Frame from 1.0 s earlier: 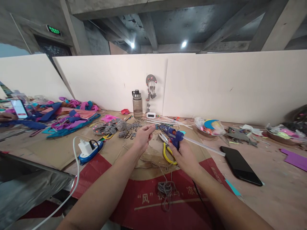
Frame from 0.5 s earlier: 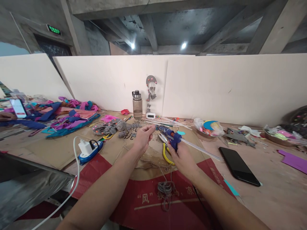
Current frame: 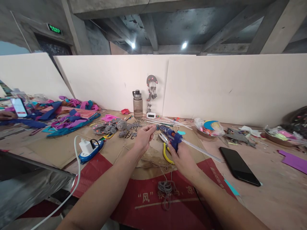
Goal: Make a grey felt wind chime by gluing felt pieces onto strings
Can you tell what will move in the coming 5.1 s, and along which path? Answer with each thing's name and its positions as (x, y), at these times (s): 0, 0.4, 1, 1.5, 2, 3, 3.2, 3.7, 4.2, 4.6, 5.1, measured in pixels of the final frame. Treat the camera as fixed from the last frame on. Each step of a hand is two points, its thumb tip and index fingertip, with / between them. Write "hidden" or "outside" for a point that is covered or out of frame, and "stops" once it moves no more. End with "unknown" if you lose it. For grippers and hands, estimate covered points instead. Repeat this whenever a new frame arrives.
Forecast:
blue hot glue gun: (173, 137) (179, 133) (184, 139) (191, 144) (191, 144) (191, 144) (191, 144) (191, 144) (191, 144) (191, 144) (187, 141)
small teal and grey felt piece: (157, 128) (155, 127) (160, 130) (159, 129) (161, 132) (161, 134) (160, 134) (162, 133) (141, 120) (128, 116) (143, 120)
left hand: (158, 126)/(156, 128) (156, 125)/(154, 127) (159, 130)/(160, 130) (159, 129)/(159, 130) (162, 130)/(160, 131) (160, 134)/(160, 135) (159, 133)/(159, 133) (161, 132)/(161, 133) (140, 119)/(139, 121) (128, 116)/(127, 118) (143, 119)/(142, 120)
right hand: (170, 143)/(169, 140) (175, 140)/(173, 139) (184, 135)/(188, 136) (162, 132)/(164, 132) (165, 130)/(165, 132) (164, 135)/(163, 132) (164, 135)/(164, 136) (164, 133)/(165, 137) (161, 136)/(159, 140) (163, 143)/(163, 149) (188, 145)/(192, 146)

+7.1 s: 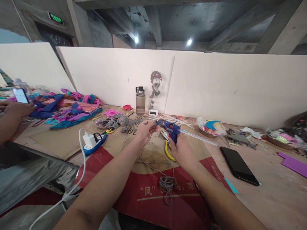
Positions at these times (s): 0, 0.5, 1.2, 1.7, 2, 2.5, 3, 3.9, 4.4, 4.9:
blue hot glue gun: (171, 128) (171, 129) (179, 127) (188, 138) (191, 141) stops
small teal and grey felt piece: (156, 123) (156, 123) (155, 122) (159, 123) (163, 127) (163, 127) (163, 127) (164, 128) stops
left hand: (157, 122)/(154, 124) (157, 121)/(154, 124) (155, 121)/(153, 122) (159, 125)/(159, 125) (163, 129)/(164, 127) (164, 126)/(163, 126) (163, 127)/(163, 127) (165, 128)/(164, 129) (169, 131)/(165, 131) (167, 130)/(164, 131)
right hand: (170, 137)/(170, 131) (170, 137)/(170, 132) (177, 135)/(176, 130) (191, 133)/(194, 136) (169, 127)/(172, 126) (167, 128)/(167, 129) (167, 128)/(166, 132) (167, 128)/(169, 128) (169, 129)/(168, 132) (169, 130)/(168, 130)

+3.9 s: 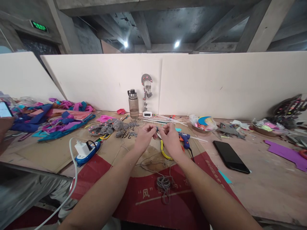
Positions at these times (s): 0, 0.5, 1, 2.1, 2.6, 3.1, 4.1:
blue hot glue gun: (185, 139) (185, 139) (185, 139) (185, 139) (183, 130) (181, 122) (168, 131)
small teal and grey felt piece: (157, 129) (160, 131) (158, 131) (128, 120) (144, 123) (150, 125) (152, 125)
loose grey yarn string: (164, 183) (164, 183) (164, 183) (164, 172) (161, 177) stops
left hand: (157, 128)/(157, 130) (161, 132)/(159, 131) (160, 130)/(157, 131) (129, 119)/(127, 122) (145, 124)/(143, 125) (152, 125)/(149, 127) (153, 125)/(150, 127)
right hand: (160, 129)/(162, 128) (162, 130)/(162, 132) (162, 130)/(161, 130) (146, 158)/(143, 164) unknown

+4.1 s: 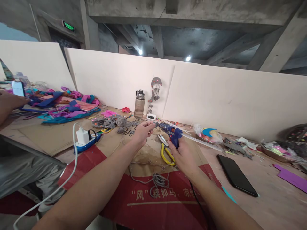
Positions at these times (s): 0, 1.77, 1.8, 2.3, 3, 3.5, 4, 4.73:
blue hot glue gun: (173, 133) (184, 141) (184, 141) (192, 147) stops
small teal and grey felt piece: (157, 124) (160, 127) (161, 127) (164, 132) (167, 133) (169, 136) (168, 139) (163, 134)
left hand: (158, 124)/(154, 126) (162, 126)/(158, 128) (162, 127)/(159, 129) (162, 131)/(163, 131) (166, 135)/(164, 134) (169, 137)/(167, 136) (167, 140)/(170, 139) (163, 134)/(162, 135)

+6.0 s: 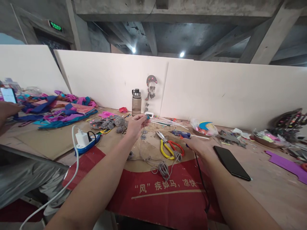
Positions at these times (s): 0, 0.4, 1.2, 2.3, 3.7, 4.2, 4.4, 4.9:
blue hot glue gun: (182, 134) (180, 121) (171, 128) (171, 128) (171, 128) (174, 127) (185, 127) (193, 141)
small teal and grey felt piece: (148, 117) (151, 119) (155, 122) (155, 122) (155, 122) (155, 122) (154, 122) (158, 125)
left hand: (149, 116)/(147, 117) (152, 119)/(149, 120) (156, 121)/(153, 124) (156, 121)/(153, 123) (157, 122)/(154, 125) (156, 122)/(153, 124) (154, 122)/(153, 123) (158, 127)/(161, 126)
right hand: (182, 138)/(185, 140) (176, 132)/(175, 128) (168, 135)/(168, 133) (168, 135)/(168, 135) (168, 135)/(167, 132) (171, 134)/(170, 131) (181, 130)/(180, 133) (171, 129)/(172, 131)

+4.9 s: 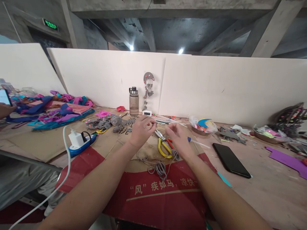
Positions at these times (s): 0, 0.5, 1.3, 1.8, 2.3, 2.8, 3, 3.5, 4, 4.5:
small teal and grey felt piece: (154, 123) (160, 126) (162, 128) (165, 129) (162, 132) (163, 134) (161, 132) (163, 136) (156, 129) (134, 117)
loose grey yarn string: (160, 169) (161, 169) (160, 169) (161, 168) (160, 169) (161, 169) (161, 169) (160, 168) (161, 168) (164, 165)
left hand: (154, 125)/(157, 125) (158, 126)/(158, 127) (162, 128)/(160, 129) (165, 131)/(164, 129) (164, 130)/(161, 132) (164, 136)/(164, 136) (163, 132)/(162, 133) (164, 135)/(165, 136) (158, 131)/(157, 131) (137, 116)/(135, 118)
right hand: (168, 127)/(169, 129) (161, 128)/(164, 132) (163, 128)/(167, 131) (168, 130)/(171, 130) (165, 131)/(165, 133) (165, 134)/(166, 136) (163, 134)/(162, 132) (166, 134)/(167, 137) (164, 133)/(163, 137) (173, 128)/(168, 131)

